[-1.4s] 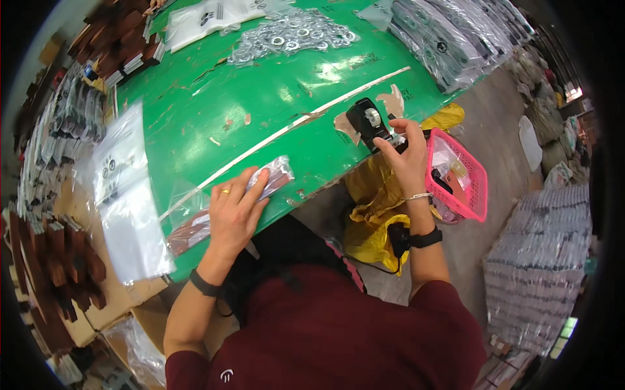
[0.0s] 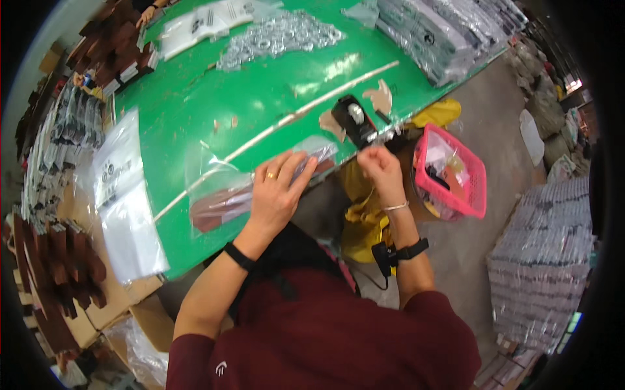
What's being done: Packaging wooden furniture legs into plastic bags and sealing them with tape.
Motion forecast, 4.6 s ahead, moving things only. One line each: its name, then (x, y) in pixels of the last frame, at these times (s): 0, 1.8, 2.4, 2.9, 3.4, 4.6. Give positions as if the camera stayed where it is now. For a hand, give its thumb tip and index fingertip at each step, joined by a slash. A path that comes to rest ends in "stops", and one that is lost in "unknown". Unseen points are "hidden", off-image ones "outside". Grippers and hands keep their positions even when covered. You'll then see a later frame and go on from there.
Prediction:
wooden legs in clear plastic bag: (256, 190) (250, 172) (186, 175) (190, 184) (200, 178) (195, 187)
left hand: (299, 182)/(314, 161) (297, 159)/(296, 138) (176, 225)/(157, 194) (188, 229)/(150, 190) (174, 159)/(182, 162) (199, 184)/(194, 180)
right hand: (358, 157)/(359, 158) (315, 146)/(324, 122) (270, 166)/(267, 129) (211, 127)/(214, 125) (215, 116)/(220, 126) (229, 149)/(227, 144)

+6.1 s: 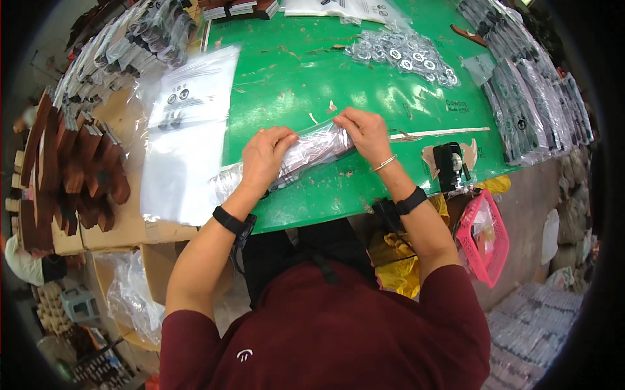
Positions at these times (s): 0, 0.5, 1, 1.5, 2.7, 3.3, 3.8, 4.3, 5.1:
wooden legs in clear plastic bag: (293, 158) (295, 163) (299, 161) (299, 162) (304, 173) (307, 170) (304, 174) (305, 182) (300, 183)
left hand: (295, 139)/(292, 141) (296, 137)/(291, 144) (306, 139)/(308, 135) (320, 151)/(328, 133) (312, 166)/(350, 154) (309, 168)/(347, 152) (311, 168)/(348, 154) (332, 176)/(358, 160) (337, 177)/(356, 161)
right hand: (336, 123)/(342, 125) (334, 116)/(336, 120) (345, 120)/(345, 122) (360, 138)/(359, 136) (443, 171)/(458, 165) (455, 175)/(467, 170) (449, 189)/(450, 188) (378, 159)/(379, 159) (357, 149)/(375, 150)

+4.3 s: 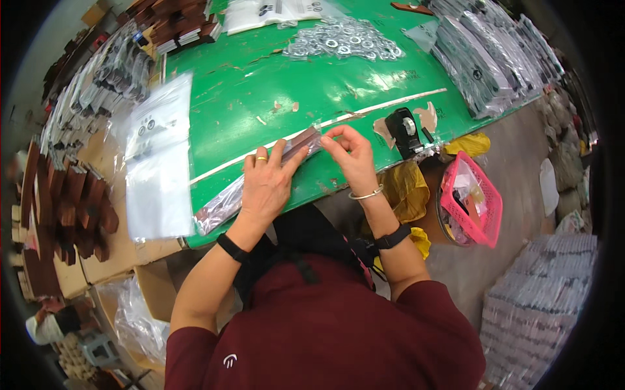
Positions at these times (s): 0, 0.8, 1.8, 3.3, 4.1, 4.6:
wooden legs in clear plastic bag: (260, 179) (259, 182) (261, 174) (271, 169) (280, 160) (286, 168)
left hand: (284, 168)/(305, 148) (292, 169)/(305, 149) (287, 165)/(300, 144) (252, 204)/(255, 183) (260, 190)/(268, 169) (271, 201)/(283, 177)
right hand: (324, 141)/(326, 142) (305, 138)/(325, 136) (328, 143)/(330, 108) (407, 137)/(423, 127) (420, 154)/(420, 153) (306, 170)/(307, 169)

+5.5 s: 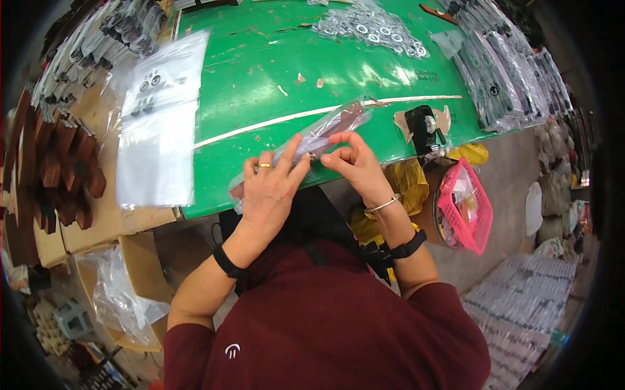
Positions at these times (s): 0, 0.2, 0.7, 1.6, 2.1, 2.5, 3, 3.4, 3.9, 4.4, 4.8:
wooden legs in clear plastic bag: (305, 144) (304, 141) (299, 137) (300, 134) (301, 133) (280, 115) (315, 96) (508, 49) (504, 73) hidden hidden
right hand: (324, 159)/(330, 141) (317, 158)/(327, 144) (330, 153)/(329, 153) (318, 153)/(318, 158) (311, 147)/(317, 152) (314, 157)/(318, 156) (289, 193)/(322, 131) (473, 109)/(504, 92) (510, 107)/(517, 94) (382, 112)/(375, 104) (298, 137)/(288, 131)

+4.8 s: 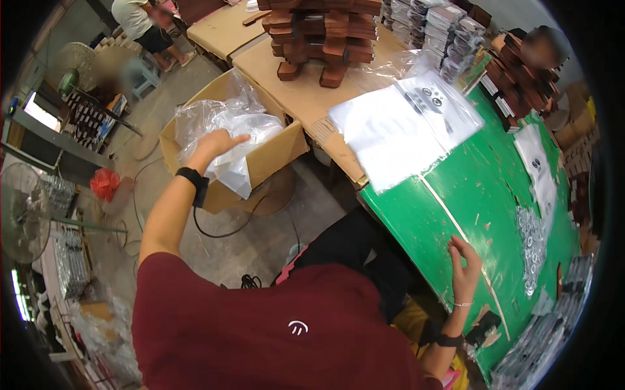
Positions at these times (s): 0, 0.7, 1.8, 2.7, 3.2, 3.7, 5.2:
clear plastic sheet: hidden (310, 123) (446, 221) (451, 237) (448, 228) stops
brown wooden leg with white label: hidden hidden outside outside outside outside (506, 113)
brown wooden leg: hidden hidden outside outside outside outside (495, 110)
left hand: (240, 140)/(225, 142) (284, 133)/(307, 118) (423, 162)/(423, 153) (408, 226)/(442, 206) (406, 96)/(409, 85) outside (476, 194)/(465, 178)
right hand: (455, 249)/(455, 238) (367, 199)/(378, 163) (457, 233)/(473, 228) (442, 280)/(467, 254) (423, 251)/(444, 221) (448, 256)/(468, 229) (494, 172)/(522, 147)

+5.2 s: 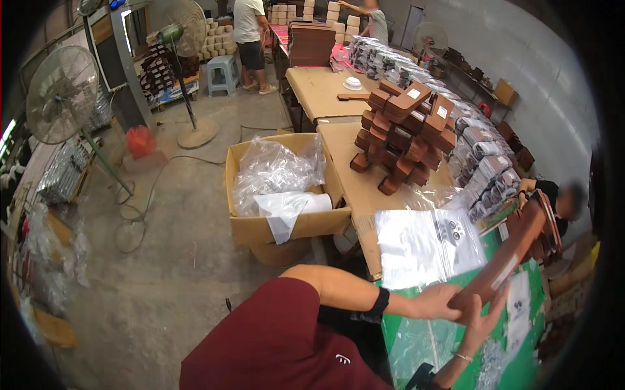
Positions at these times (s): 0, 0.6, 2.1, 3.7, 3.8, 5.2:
clear plastic sheet: (425, 346) (425, 346) (425, 346) (411, 347) (409, 348) (443, 353)
brown wooden leg with white label: (508, 257) (493, 352) (434, 339) (438, 329) (431, 329) (455, 352)
brown wooden leg: (500, 253) (491, 344) (411, 336) (457, 336) stops
left hand: (460, 312)/(455, 299) (392, 356)/(421, 343) (419, 316)/(426, 308) (383, 351)/(390, 355) (382, 351)/(390, 356) (364, 228)/(369, 219)
right hand: (480, 299)/(509, 285) (452, 355)/(476, 353) (415, 376)/(448, 359) (417, 364)/(454, 346) (411, 365)/(448, 345) (391, 256)/(404, 248)

